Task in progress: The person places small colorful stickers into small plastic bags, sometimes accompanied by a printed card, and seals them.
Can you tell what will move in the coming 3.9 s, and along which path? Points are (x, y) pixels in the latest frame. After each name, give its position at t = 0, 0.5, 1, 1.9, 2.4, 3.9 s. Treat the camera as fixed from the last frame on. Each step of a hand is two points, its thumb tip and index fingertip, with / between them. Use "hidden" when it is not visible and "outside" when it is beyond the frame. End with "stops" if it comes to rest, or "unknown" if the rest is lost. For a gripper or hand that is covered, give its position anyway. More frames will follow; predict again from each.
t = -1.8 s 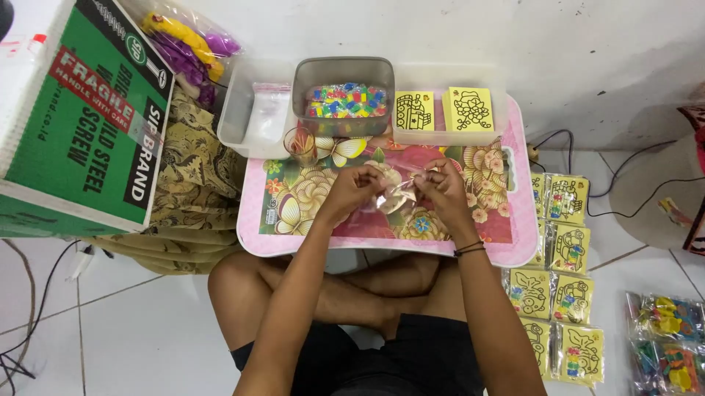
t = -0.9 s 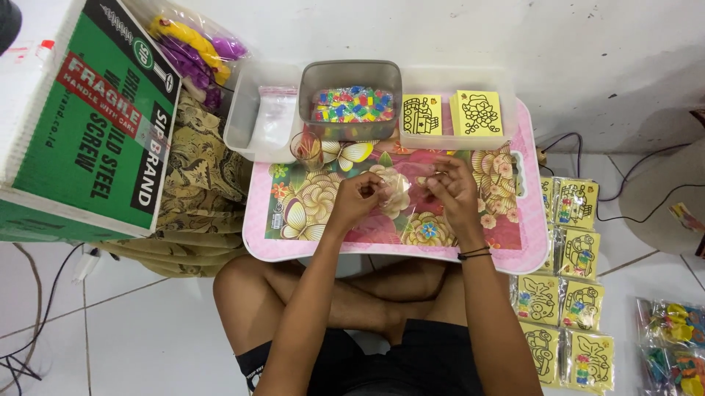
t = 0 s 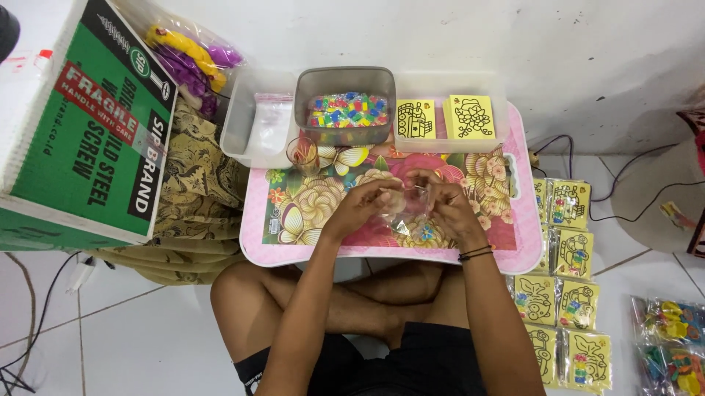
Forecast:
clear plastic bag: (403, 211) (403, 212) (414, 219) (400, 202) (398, 200) (396, 195)
yellow card with tank drawing: (415, 119) (415, 119) (415, 119) (415, 119) (420, 112) (470, 156)
left hand: (389, 193)/(401, 183) (381, 194)/(386, 170) (390, 208)/(397, 196) (393, 201)/(390, 200) (394, 202)/(389, 202) (391, 195)/(388, 197)
right hand: (419, 206)/(426, 211) (425, 201)/(431, 206) (433, 196)/(432, 193) (433, 121)/(449, 119) (422, 121)/(447, 101) (487, 156)/(496, 154)

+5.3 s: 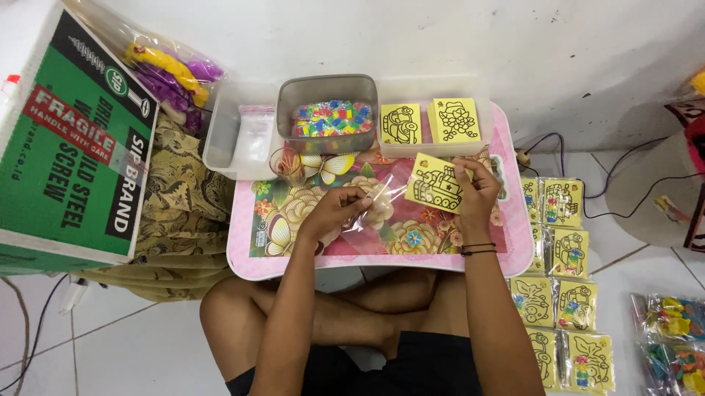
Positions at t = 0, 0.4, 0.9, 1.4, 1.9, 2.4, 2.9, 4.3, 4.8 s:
clear plastic bag: (372, 205) (366, 212) (366, 219) (370, 215) (364, 224) (364, 226) (366, 223) (386, 192) (385, 190)
yellow card with tank drawing: (436, 184) (427, 193) (434, 185) (436, 183) (421, 200) (415, 200) (408, 204) (389, 192) (386, 190)
left hand: (368, 202)/(366, 208) (363, 202)/(363, 204) (366, 209)/(361, 206) (364, 209)/(361, 208) (361, 204)/(359, 207) (360, 199)/(363, 207) (362, 206)/(369, 203) (360, 199)/(350, 214) (359, 200)/(359, 202)
right hand: (460, 164)/(459, 161) (441, 175)/(449, 160) (453, 170)/(465, 158) (456, 168)/(465, 157) (430, 180)/(439, 168) (421, 192)/(432, 157) (410, 204)/(419, 161) (422, 191)/(431, 153) (417, 192)/(435, 149)

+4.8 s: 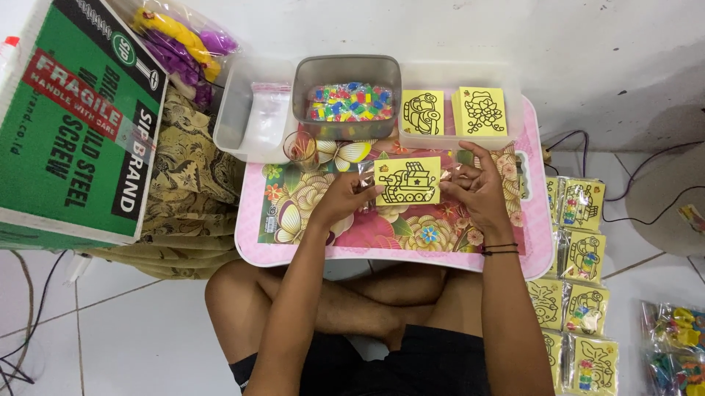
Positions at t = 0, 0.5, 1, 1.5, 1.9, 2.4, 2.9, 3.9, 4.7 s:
clear plastic bag: (405, 180) (406, 186) (404, 176) (394, 172) (396, 182) (383, 188) (386, 187) (396, 192) (397, 196)
yellow card with tank drawing: (407, 180) (394, 186) (388, 176) (383, 171) (386, 181) (381, 187) (381, 186) (381, 190) (384, 195)
small packet of colorful stickers: hidden hidden hidden hidden hidden hidden (341, 96) (437, 193) (385, 190)
left hand: (377, 189)/(377, 191) (379, 193)/(379, 195) (371, 183)/(372, 186) (368, 176)/(371, 175) (371, 184)/(366, 192) (369, 186)/(364, 199) (369, 186)/(360, 199) (368, 188)/(365, 191) (371, 196)/(374, 196)
right hand: (440, 186)/(463, 142) (441, 192)/(447, 151) (473, 168)/(484, 148) (472, 123)/(476, 114) (350, 100)/(348, 100) (342, 119)/(341, 121) (337, 114)/(343, 105) (441, 201)/(441, 192) (393, 193)/(401, 180)

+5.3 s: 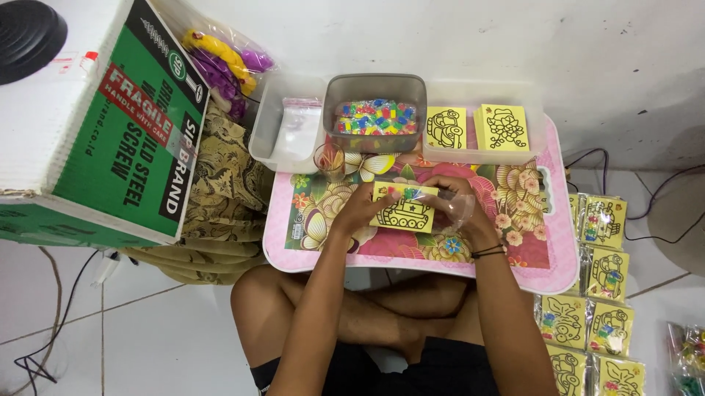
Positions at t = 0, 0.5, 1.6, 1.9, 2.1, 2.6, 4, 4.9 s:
clear plastic bag: (419, 208) (416, 207) (406, 201) (406, 199) (409, 195) stops
yellow card with tank drawing: (404, 207) (403, 206) (400, 204) (401, 202) (401, 195) (401, 195) (399, 194) (394, 194)
small packet of colorful stickers: (402, 195) (397, 193) hidden hidden hidden (387, 182) (387, 180) (382, 182)
thin wooden stick: hidden hidden hidden hidden (338, 160) (334, 152) (356, 158) (461, 197)
left hand: (393, 196)/(399, 193) (396, 195)/(399, 196) (390, 196)/(392, 173) (392, 194)/(391, 167) (389, 188)/(392, 194) (393, 187)/(391, 196) (391, 186)/(394, 189) (384, 183)/(388, 188)
right hand: (414, 199)/(417, 191) (412, 198)/(420, 195) (348, 174)/(347, 168) (343, 167)/(340, 164) (349, 158)/(342, 156) (349, 148)/(342, 147) (378, 153)/(376, 152) (475, 194)/(476, 188)

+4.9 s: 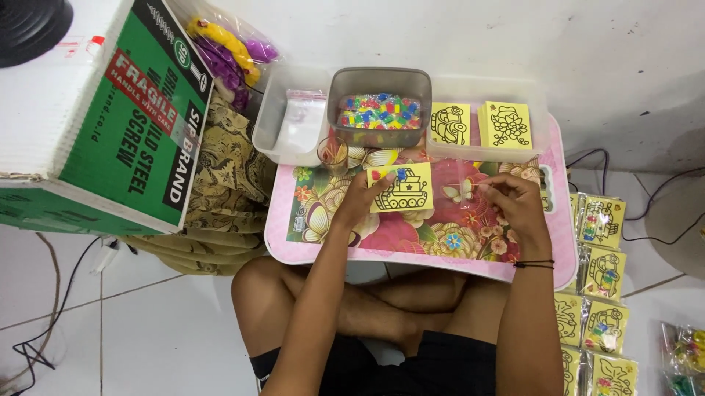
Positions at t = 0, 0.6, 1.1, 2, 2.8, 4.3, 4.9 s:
clear plastic bag: (415, 187) (414, 183) (412, 178) (412, 194) (408, 197) (413, 190) (443, 195)
yellow card with tank drawing: (400, 187) (399, 185) (397, 179) (409, 205) (407, 205) (413, 190) (443, 195)
small packet of colorful stickers: (388, 175) (387, 173) (384, 168) (400, 213) (396, 213) (404, 200) (426, 201)
thin wooden stick: (467, 191) (428, 183) hidden hidden hidden hidden hidden
left hand: (391, 176)/(393, 181) (386, 174)/(390, 176) (383, 169)/(386, 174) (393, 180)/(388, 153) (393, 184)/(392, 159) (393, 174)/(387, 187) (390, 170)/(389, 184)
right hand: (481, 188)/(483, 183) (435, 190)/(436, 179) (457, 157)/(446, 154) (424, 193)/(454, 143) (423, 182)/(428, 165) (426, 177)/(433, 170) (454, 190)/(453, 181)

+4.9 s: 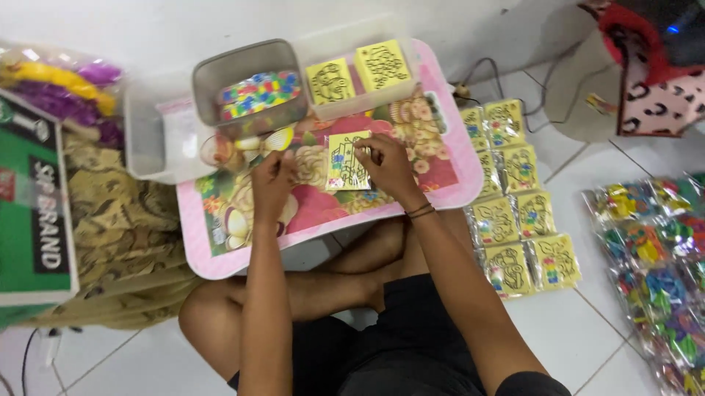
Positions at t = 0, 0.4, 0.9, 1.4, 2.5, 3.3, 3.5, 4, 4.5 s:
clear plastic bag: (349, 161) (424, 188) (530, 158) (520, 169) hidden hidden hidden hidden hidden
yellow card with tank drawing: (349, 161) (424, 188) (530, 158) (523, 168) hidden hidden hidden hidden hidden
small packet of colorful stickers: (336, 172) (409, 193) (511, 160) hidden hidden hidden hidden hidden hidden
clear plastic bag: hidden hidden hidden hidden hidden hidden hidden (190, 120) (181, 135)
left hand: (290, 154)/(296, 169) (291, 156)/(297, 173) (286, 157)/(292, 174) (285, 157)/(292, 175) (292, 155)/(299, 172) (289, 169)/(288, 177) (297, 171)/(295, 181) (283, 174)/(279, 184) (289, 175)/(285, 175)
right hand: (357, 152)/(353, 144) (441, 186)/(434, 172) (549, 158)/(563, 149) (490, 170)/(488, 168) (511, 149)/(513, 132) (256, 138)/(242, 119) (204, 149)/(192, 140) (207, 157)/(205, 160) (193, 163)/(188, 155)

